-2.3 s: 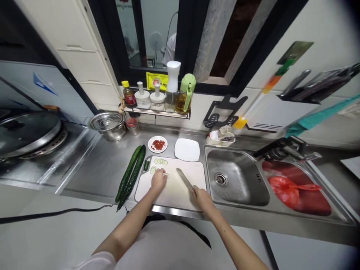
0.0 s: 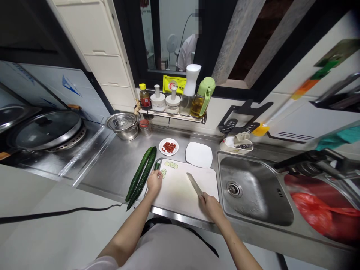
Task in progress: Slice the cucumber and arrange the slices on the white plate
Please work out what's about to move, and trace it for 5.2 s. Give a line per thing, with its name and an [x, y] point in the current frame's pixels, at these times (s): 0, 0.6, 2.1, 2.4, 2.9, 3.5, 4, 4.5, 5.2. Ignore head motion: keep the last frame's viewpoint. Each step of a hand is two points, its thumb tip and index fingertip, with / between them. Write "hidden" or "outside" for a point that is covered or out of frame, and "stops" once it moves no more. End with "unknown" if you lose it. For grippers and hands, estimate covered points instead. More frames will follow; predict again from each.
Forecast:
kitchen knife: [196, 187] [196, 188] [196, 188] [196, 188] [191, 194] [190, 195] [190, 195] [189, 193] [188, 192]
cucumber slice: hidden [175, 167] [180, 181] stops
left hand: [160, 175]/[161, 175] [174, 167]/[174, 163] [179, 179]/[178, 179] [176, 180]/[176, 180] [173, 179]/[175, 178] stops
right hand: [202, 196]/[202, 198] [202, 196]/[202, 198] [203, 197]/[202, 198] [203, 197]/[202, 198] [200, 204]/[200, 206] [200, 204]/[199, 206] [201, 205]/[198, 205] [199, 203]/[197, 202] [198, 201]/[195, 201]

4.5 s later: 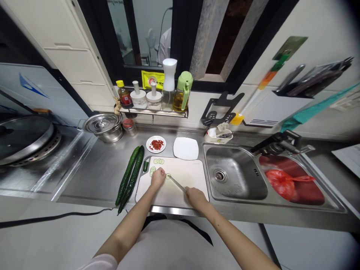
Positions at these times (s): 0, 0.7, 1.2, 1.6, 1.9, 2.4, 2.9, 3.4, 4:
kitchen knife: [179, 185] [178, 185] [179, 185] [180, 187] [182, 189] [185, 183] [187, 177] stops
right hand: [189, 193]/[187, 193] [188, 191]/[186, 191] [190, 193]/[187, 192] [191, 195]/[189, 195] [192, 197]/[190, 196] [192, 191]/[193, 192] [193, 184]/[193, 185] stops

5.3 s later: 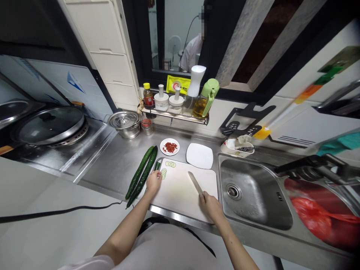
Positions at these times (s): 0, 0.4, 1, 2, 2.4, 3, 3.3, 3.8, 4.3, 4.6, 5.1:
kitchen knife: [197, 185] [197, 185] [198, 186] [198, 186] [198, 188] [189, 192] stops
cucumber slice: hidden hidden [174, 165] [180, 172] [180, 180] stops
left hand: [160, 176]/[161, 175] [161, 171]/[160, 168] [172, 166]/[173, 162] [177, 170]/[178, 170] [175, 178]/[177, 177] [173, 177]/[175, 177] stops
right hand: [202, 195]/[203, 196] [202, 195]/[203, 197] [203, 195]/[203, 197] [204, 195]/[203, 197] [204, 196]/[203, 197] [197, 201]/[198, 204] [197, 201]/[197, 204] [199, 203]/[196, 203] [198, 201]/[196, 201] stops

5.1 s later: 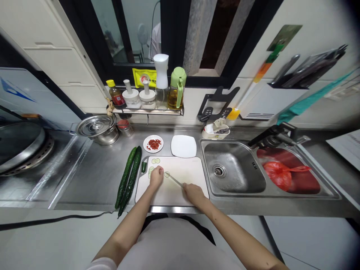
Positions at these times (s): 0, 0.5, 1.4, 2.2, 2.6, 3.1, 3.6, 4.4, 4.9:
kitchen knife: [177, 181] [177, 182] [182, 186] [185, 174] stops
cucumber slice: [167, 175] [167, 175] [167, 175] [168, 174] [157, 176] [151, 176] [151, 176] [151, 176] hidden
left hand: [161, 171]/[163, 171] [161, 171]/[163, 171] [162, 172]/[164, 171] [165, 173]/[166, 173] [157, 176]/[156, 177] [149, 176]/[149, 176] [147, 177]/[149, 176] [148, 175]/[148, 175] [157, 162]/[156, 158]
right hand: [187, 188]/[185, 189] [188, 188]/[185, 188] [193, 195]/[191, 194] [191, 181]/[193, 182] stops

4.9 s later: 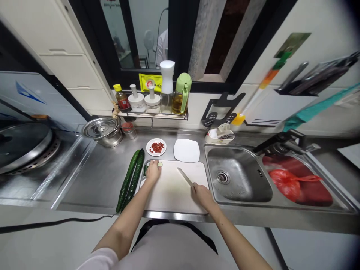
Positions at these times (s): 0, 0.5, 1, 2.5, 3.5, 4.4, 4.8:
kitchen knife: [187, 179] [188, 180] [188, 180] [183, 189] stops
cucumber slice: [160, 164] [161, 164] [169, 172] [171, 179] stops
left hand: [159, 166]/[158, 162] [159, 165]/[160, 163] [167, 172]/[167, 172] [166, 177]/[166, 175] stops
right hand: [194, 187]/[194, 188] [194, 187]/[194, 188] [194, 187]/[194, 188] [192, 197]/[192, 198] [192, 196]/[190, 196] [193, 196]/[190, 195] [195, 198]/[192, 198]

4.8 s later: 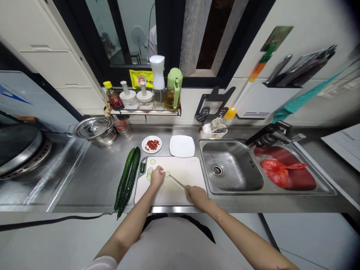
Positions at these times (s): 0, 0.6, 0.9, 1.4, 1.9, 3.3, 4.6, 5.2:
kitchen knife: [179, 183] [184, 185] [186, 176] stops
cucumber slice: [168, 174] [168, 174] [168, 174] [168, 174] [156, 179] hidden hidden hidden
cucumber slice: [153, 161] [153, 161] [153, 161] [153, 161] [153, 161] [153, 161] [165, 170] [167, 173]
left hand: [163, 172]/[163, 171] [164, 173]/[164, 171] [165, 175]/[166, 172] [165, 174]/[167, 173] [154, 179]/[155, 178] [150, 168]/[150, 166] [160, 168]/[163, 167] [163, 172]/[164, 170]
right hand: [191, 191]/[189, 191] [193, 191]/[193, 191] [193, 183]/[193, 183] stops

